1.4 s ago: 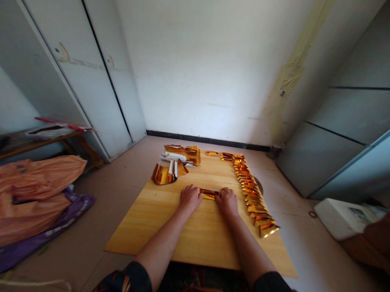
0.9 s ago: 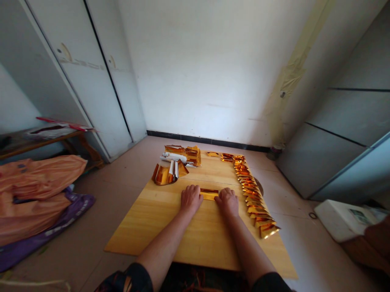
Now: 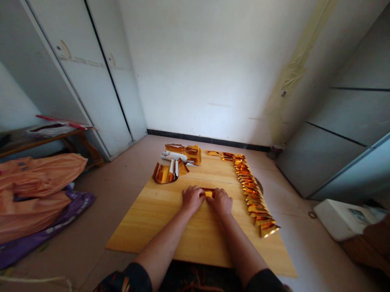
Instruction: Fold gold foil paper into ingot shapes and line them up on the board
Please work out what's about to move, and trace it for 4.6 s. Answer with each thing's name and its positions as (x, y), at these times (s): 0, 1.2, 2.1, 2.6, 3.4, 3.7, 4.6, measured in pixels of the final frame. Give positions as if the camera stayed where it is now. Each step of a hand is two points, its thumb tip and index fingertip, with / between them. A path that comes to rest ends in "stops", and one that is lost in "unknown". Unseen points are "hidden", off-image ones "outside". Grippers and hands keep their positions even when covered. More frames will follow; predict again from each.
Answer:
gold foil paper sheet: (208, 194) (209, 194) (209, 198) (208, 198) (207, 202) stops
left hand: (203, 196)/(204, 196) (199, 198)/(204, 194) (202, 201)/(201, 200) (201, 200)/(202, 188) (195, 207)/(202, 203) (201, 210)/(203, 205) (203, 205)/(201, 202)
right hand: (210, 197)/(214, 197) (220, 196)/(216, 196) (219, 200)/(218, 195) (212, 201)/(214, 201) (218, 208)/(213, 209) (216, 206)/(214, 209) (214, 204)/(214, 206)

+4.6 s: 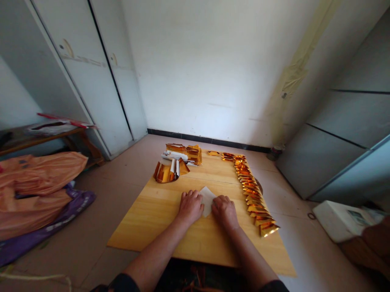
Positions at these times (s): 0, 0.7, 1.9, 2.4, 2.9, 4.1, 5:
left hand: (203, 204)/(202, 201) (203, 206)/(202, 205) (202, 205)/(204, 205) (201, 206)/(203, 208) (204, 214)/(204, 211) (202, 211)/(204, 211) (201, 216)/(206, 215)
right hand: (215, 204)/(214, 205) (216, 198)/(214, 195) (209, 210)/(207, 209) (212, 219)/(210, 215) (211, 213)/(211, 214) (211, 207)/(213, 210) (215, 208)/(211, 208)

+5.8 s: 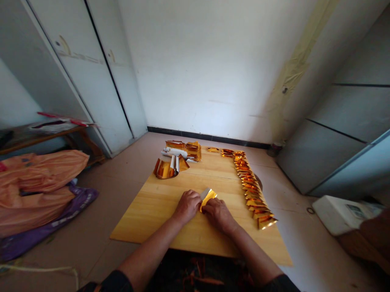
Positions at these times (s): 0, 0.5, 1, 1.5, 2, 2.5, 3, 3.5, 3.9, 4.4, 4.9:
left hand: (200, 202)/(201, 205) (197, 208)/(203, 207) (201, 208)/(202, 207) (199, 209)/(203, 207) (199, 206)/(201, 209) (197, 208)/(201, 210) (195, 212)/(203, 205) (196, 212)/(203, 208) (197, 212)/(202, 210) (197, 213)/(203, 210) (199, 210)/(203, 208)
right hand: (205, 211)/(203, 212) (204, 211)/(202, 211) (204, 210)/(203, 211) (203, 210)/(203, 210) (204, 212)/(204, 209) (206, 201)/(206, 207) (207, 200)/(207, 204) (207, 201)/(207, 204) (209, 202)/(208, 203) (211, 202)/(209, 201) (204, 205)/(203, 207)

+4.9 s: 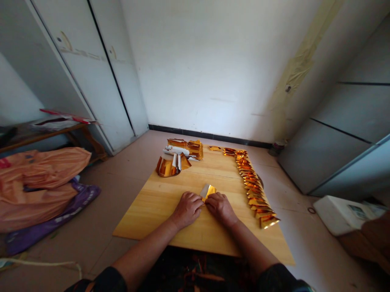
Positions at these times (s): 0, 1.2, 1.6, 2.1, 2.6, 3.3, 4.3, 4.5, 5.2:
left hand: (201, 208)/(205, 206) (202, 202)/(203, 204) (199, 195)/(200, 198) (200, 195)/(199, 200) (201, 201)/(201, 203) (202, 201)/(202, 203) (201, 206)/(203, 205) (201, 205)/(205, 202) (201, 206)/(207, 203)
right hand: (206, 203)/(205, 205) (210, 203)/(205, 202) (210, 201)/(208, 202) (209, 206)/(208, 207) (211, 205)/(212, 209) (213, 203)/(211, 203) (209, 195)/(212, 197) (208, 196)/(212, 197) (211, 198)/(210, 194)

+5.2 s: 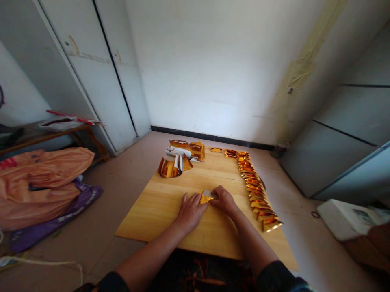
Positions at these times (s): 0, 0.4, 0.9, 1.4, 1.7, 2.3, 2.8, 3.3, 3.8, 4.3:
gold foil paper sheet: (206, 197) (207, 197) (206, 197) (202, 201) (201, 203) (199, 202) stops
left hand: (202, 208)/(208, 204) (203, 208)/(208, 205) (203, 205)/(205, 205) (198, 201)/(201, 200) (196, 201)/(201, 201) (196, 205)/(203, 194) (197, 205)/(203, 193) (197, 205)/(203, 196) (198, 207)/(203, 195) (198, 207)/(202, 198)
right hand: (212, 199)/(212, 196) (217, 196)/(213, 193) (214, 198)/(211, 197) (206, 210)/(205, 212) (205, 213)/(202, 209) (201, 206)/(201, 210) (201, 207)/(199, 209) (202, 204)/(202, 206) (202, 203)/(202, 205) (204, 204)/(202, 202)

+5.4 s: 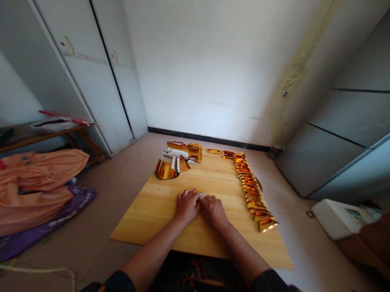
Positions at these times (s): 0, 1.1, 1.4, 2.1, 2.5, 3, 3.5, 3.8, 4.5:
left hand: (199, 204)/(201, 199) (196, 200)/(199, 192) (196, 200)/(199, 191) (197, 198)/(201, 198) (199, 199)/(200, 196) (199, 196)/(200, 195) (196, 196)/(200, 196) (196, 192)/(199, 191) (197, 189)/(199, 189)
right hand: (203, 205)/(199, 204) (201, 207)/(199, 205) (201, 207)/(199, 206) (209, 199)/(208, 200) (207, 199)/(208, 199) (207, 197)/(208, 198) (209, 195)/(209, 198) (212, 192)/(209, 192) (211, 190)/(210, 193)

